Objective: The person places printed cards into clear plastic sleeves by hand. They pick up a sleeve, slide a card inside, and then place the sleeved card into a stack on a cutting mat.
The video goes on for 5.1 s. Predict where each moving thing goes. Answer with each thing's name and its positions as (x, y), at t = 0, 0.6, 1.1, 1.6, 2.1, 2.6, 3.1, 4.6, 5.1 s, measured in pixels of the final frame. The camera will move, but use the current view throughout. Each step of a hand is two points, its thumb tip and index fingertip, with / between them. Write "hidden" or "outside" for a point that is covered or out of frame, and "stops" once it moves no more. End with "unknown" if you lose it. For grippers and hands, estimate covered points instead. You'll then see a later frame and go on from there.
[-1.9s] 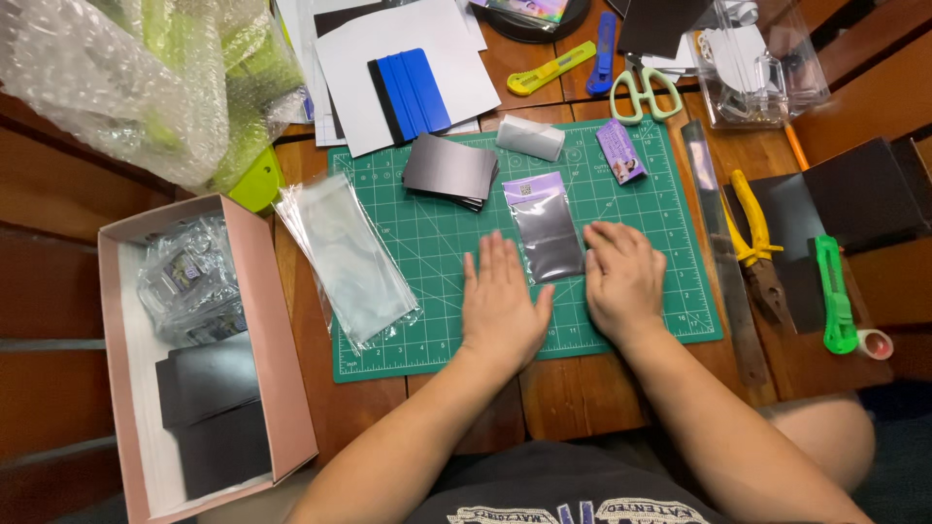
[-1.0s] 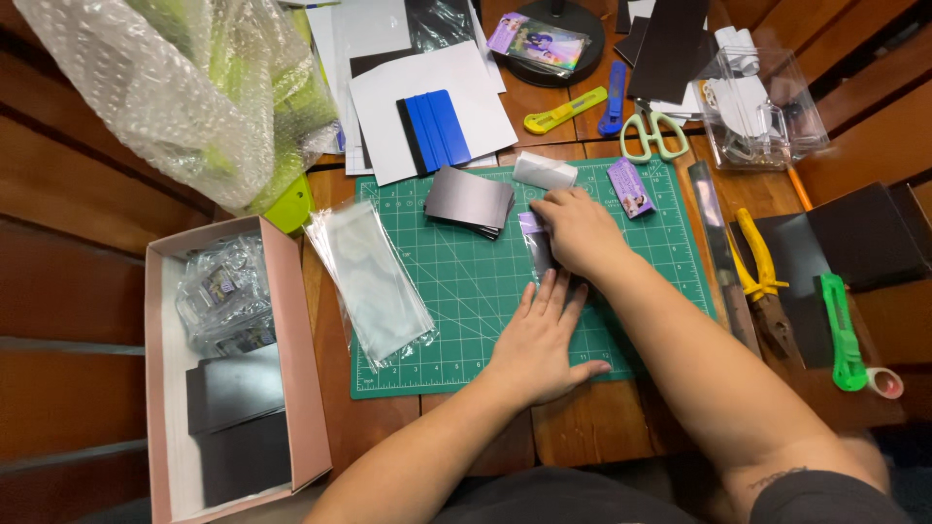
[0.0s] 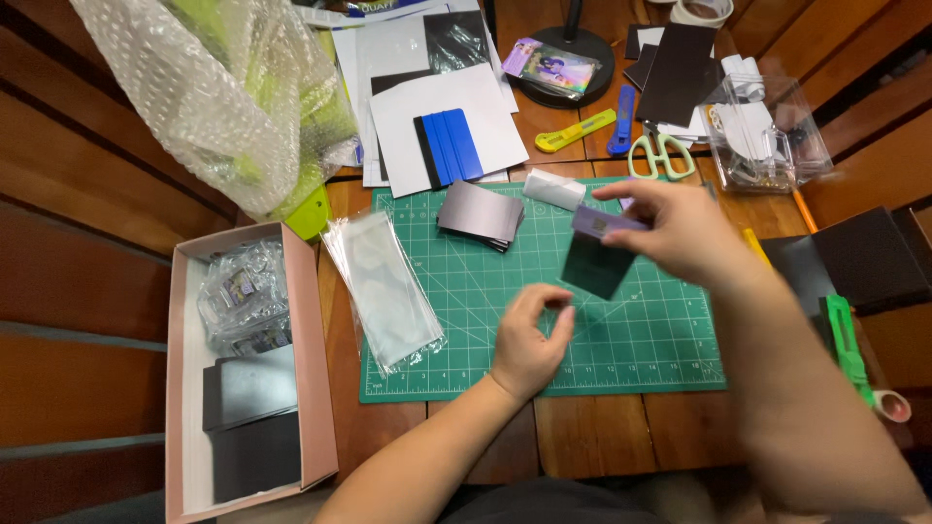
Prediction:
sleeved photo card with purple header: (600, 252) (560, 266) (576, 277) (573, 274) (569, 272) (567, 271) (604, 182) (551, 67) (551, 67)
left hand: (571, 309)/(572, 300) (536, 267)/(557, 280) (544, 264)/(530, 267) (555, 259)/(545, 262) (546, 253)/(534, 257) (544, 251)/(541, 258) (515, 252)/(506, 249) (563, 304)/(565, 301) (564, 308)/(565, 304)
right hand: (608, 243)/(596, 197) (600, 301)/(607, 296) (610, 272)/(613, 275) (605, 281)/(599, 286) (607, 289)/(605, 279) (609, 287)/(603, 276) (643, 210)/(655, 193) unknown

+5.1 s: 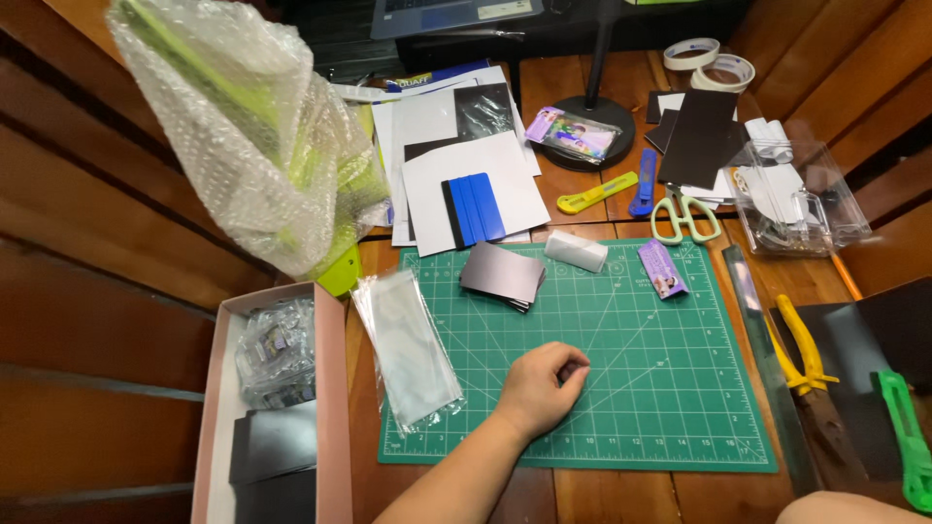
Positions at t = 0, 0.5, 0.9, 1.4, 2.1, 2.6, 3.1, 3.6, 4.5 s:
clear plastic sleeve: hidden hidden hidden (402, 349) (407, 350) (550, 365) (540, 350) stops
left hand: (583, 373)/(585, 369) (582, 372)/(584, 365) (582, 373)/(587, 363) (587, 374)/(586, 367) (593, 377)/(589, 370) (415, 316)/(500, 302) (491, 325)/(487, 318) (488, 323)/(483, 322) (477, 321)/(471, 322)

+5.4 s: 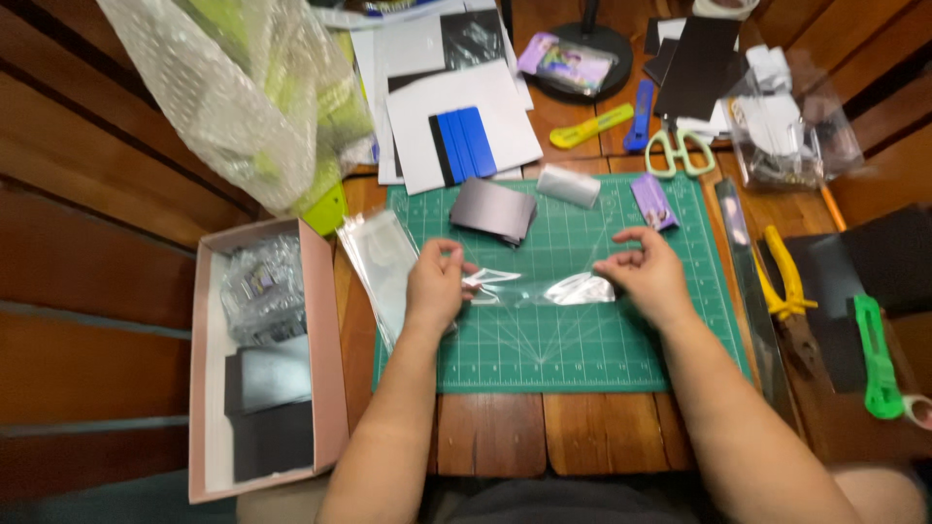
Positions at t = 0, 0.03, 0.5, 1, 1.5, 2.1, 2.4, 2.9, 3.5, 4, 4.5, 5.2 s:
folded purple header card: hidden hidden hidden hidden hidden hidden hidden hidden hidden (651, 200) (649, 200) (660, 182)
left hand: (455, 250)/(454, 247) (456, 251)/(451, 244) (561, 301)/(555, 273) (569, 301)/(561, 269) (570, 299)/(564, 270) (571, 299)/(566, 269) (571, 299)/(566, 269) (571, 299)/(566, 269) (571, 299)/(566, 269) (572, 301)/(567, 272) (572, 299)/(564, 271) (572, 296)/(562, 266)
right hand: (595, 266)/(616, 237) (595, 265)/(615, 236) (590, 266)/(607, 233) (629, 257)/(632, 241) (613, 267)/(611, 247) (614, 266)/(613, 246) (613, 268)/(614, 247) (613, 269)/(614, 247) (615, 269)/(614, 248) (655, 229)/(645, 170) (669, 233)/(643, 171) (670, 222)/(656, 150)

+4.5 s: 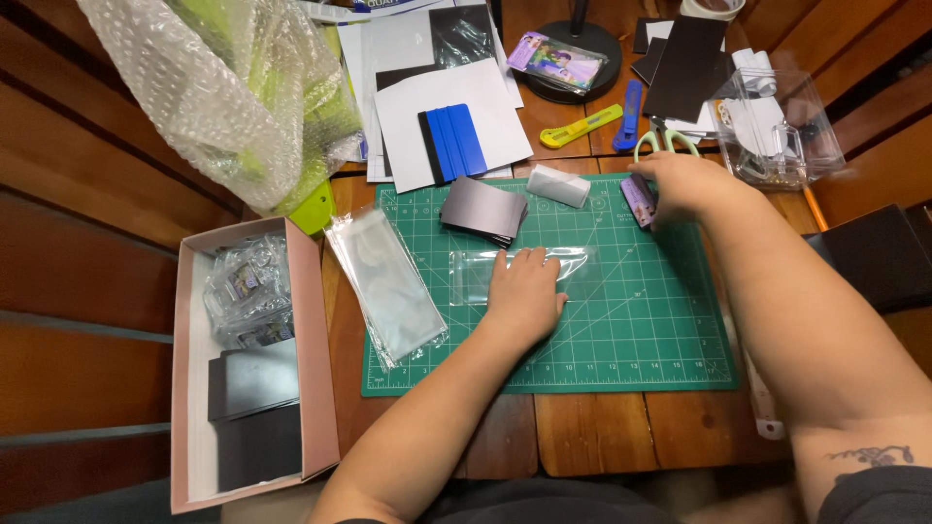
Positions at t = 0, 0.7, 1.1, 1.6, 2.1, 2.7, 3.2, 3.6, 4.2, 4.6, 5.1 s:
folded purple header card: (638, 199) (650, 182) (643, 191) (580, 233) (577, 249) (573, 256) (570, 260) (572, 258) (572, 259) (558, 233) (558, 233)
left hand: (562, 298)/(554, 270) (562, 295)/(552, 266) (564, 300)/(550, 272) (581, 226)/(570, 215) (570, 236)/(562, 239) (551, 225)/(554, 224) (555, 231)/(554, 227) (555, 235)/(557, 229) (557, 231)/(556, 230) (550, 211)/(552, 211) (566, 215)/(553, 202)
right hand: (657, 232)/(631, 170) (659, 222)/(646, 149) (644, 236)/(641, 162) (588, 282)/(585, 198) (568, 223)/(567, 215) (555, 233)/(557, 223) (553, 235)/(556, 227) (557, 238)/(562, 232) (558, 238)/(563, 224) (556, 206)/(560, 209) (562, 202)/(566, 208)

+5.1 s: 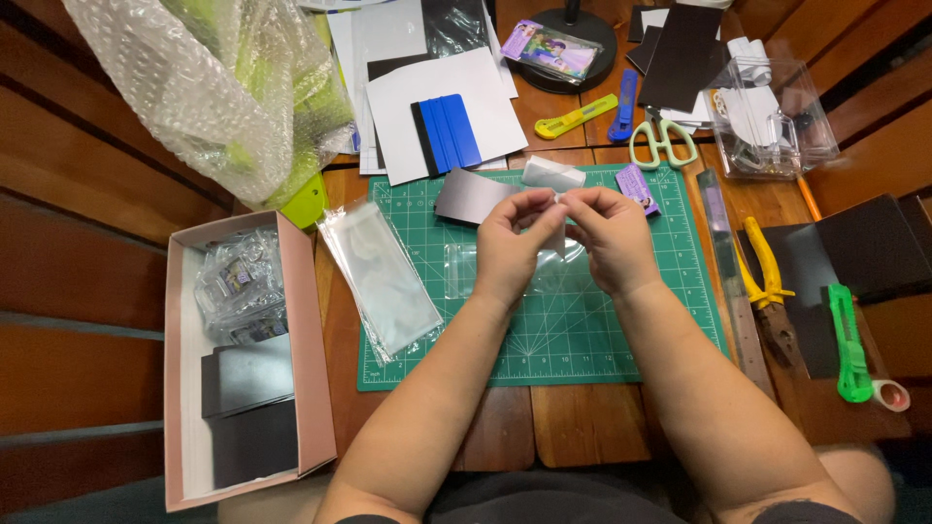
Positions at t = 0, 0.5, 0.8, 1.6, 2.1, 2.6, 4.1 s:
folded purple header card: (553, 226) (553, 216) (553, 217) (559, 214) (547, 215) (574, 222) (714, 247)
left hand: (562, 208)/(549, 195) (562, 209)/(552, 206) (559, 212)/(547, 208) (534, 207)/(536, 212) (545, 217)/(544, 211) (534, 210)/(545, 220) (569, 287)/(569, 258)
right hand: (558, 195)/(561, 201) (566, 189)/(568, 198) (569, 187)/(571, 197) (590, 187)/(591, 196) (602, 208)/(579, 174) (579, 218)/(589, 206) (714, 248)/(729, 232)

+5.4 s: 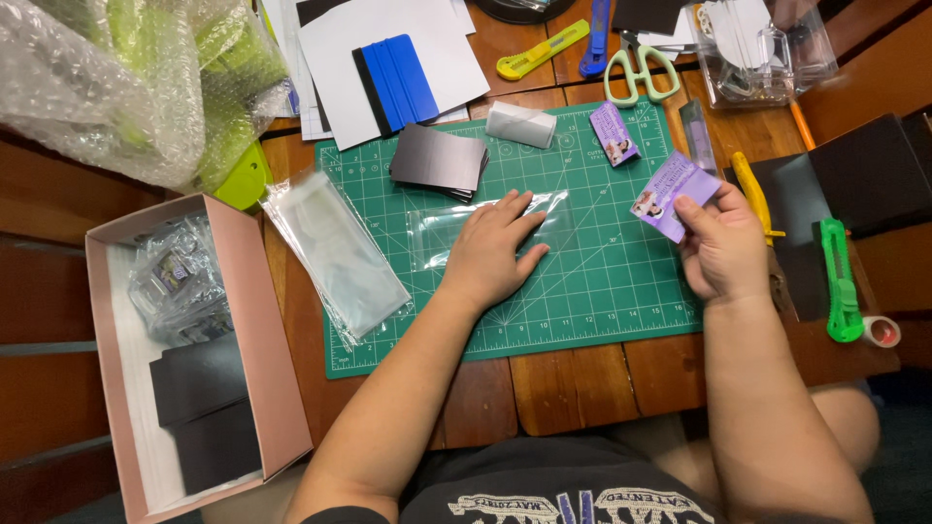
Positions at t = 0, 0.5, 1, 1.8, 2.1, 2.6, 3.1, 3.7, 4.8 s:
folded purple header card: (676, 196) (604, 212) (580, 215) stops
right hand: (678, 200)/(695, 182) (615, 211)/(617, 190) (589, 217)/(585, 188) stops

